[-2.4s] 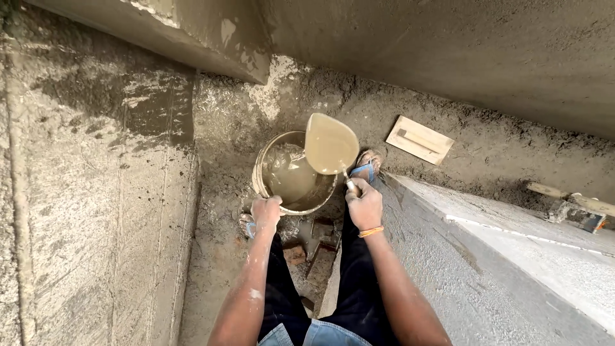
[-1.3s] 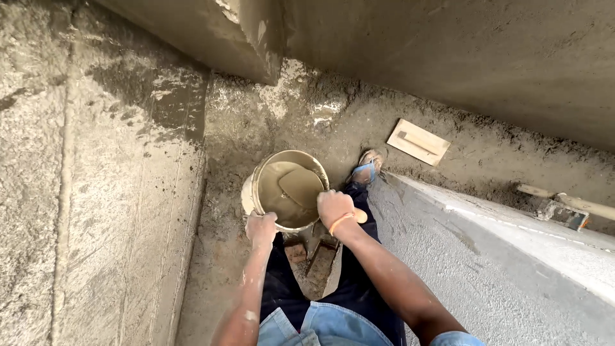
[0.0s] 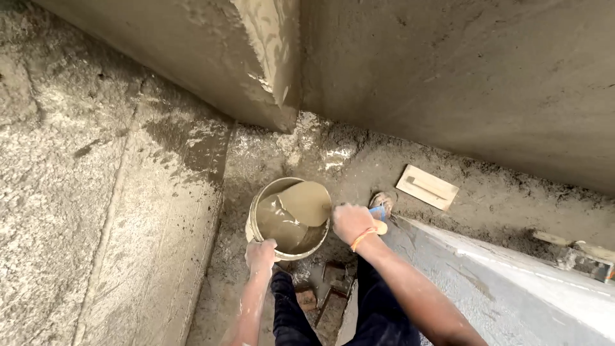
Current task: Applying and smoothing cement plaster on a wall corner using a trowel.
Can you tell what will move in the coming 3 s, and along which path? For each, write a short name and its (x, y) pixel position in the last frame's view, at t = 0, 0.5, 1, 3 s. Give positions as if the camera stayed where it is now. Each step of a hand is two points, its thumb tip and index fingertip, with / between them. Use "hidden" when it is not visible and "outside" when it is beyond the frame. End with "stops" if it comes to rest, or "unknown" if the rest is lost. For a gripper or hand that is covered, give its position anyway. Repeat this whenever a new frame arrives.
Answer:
round plastic bucket of cement slurry: (287, 219) (308, 231) (258, 241) (195, 273)
steel trowel with wooden handle: (312, 206) (316, 225) (258, 160) hidden
left hand: (272, 241)/(268, 242) (286, 255)/(276, 252) (244, 273)/(243, 266) (181, 286)/(188, 283)
right hand: (339, 215)/(338, 210) (340, 231)/(344, 229) (313, 186)/(324, 180) unknown

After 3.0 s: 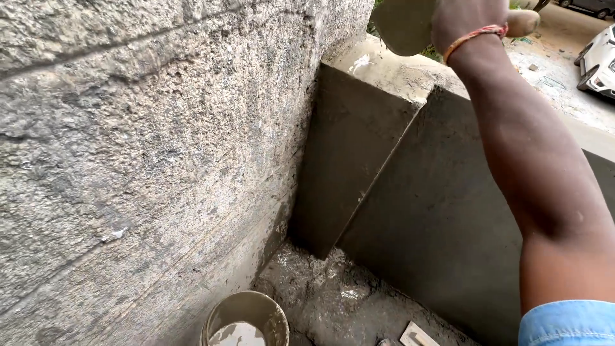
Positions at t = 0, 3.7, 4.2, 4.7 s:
round plastic bucket of cement slurry: (245, 325) hidden hidden outside
steel trowel with wooden handle: (415, 23) (396, 32) (471, 32) (335, 239)
right hand: (445, 15)/(452, 20) (420, 24)/(421, 24) (487, 29)/(494, 43) (348, 264)/(359, 264)

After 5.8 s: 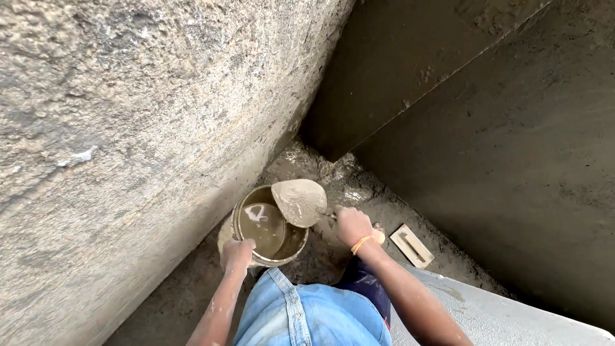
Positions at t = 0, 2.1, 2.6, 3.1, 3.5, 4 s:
round plastic bucket of cement slurry: (268, 227) hidden hidden (286, 192) (282, 203) (288, 191)
steel trowel with wooden handle: (307, 206) outside outside (312, 144) (294, 183) (291, 185)
right hand: (329, 214)/(335, 213) outside outside (348, 100)/(346, 100) (321, 175)/(321, 171) (335, 179)/(334, 175)

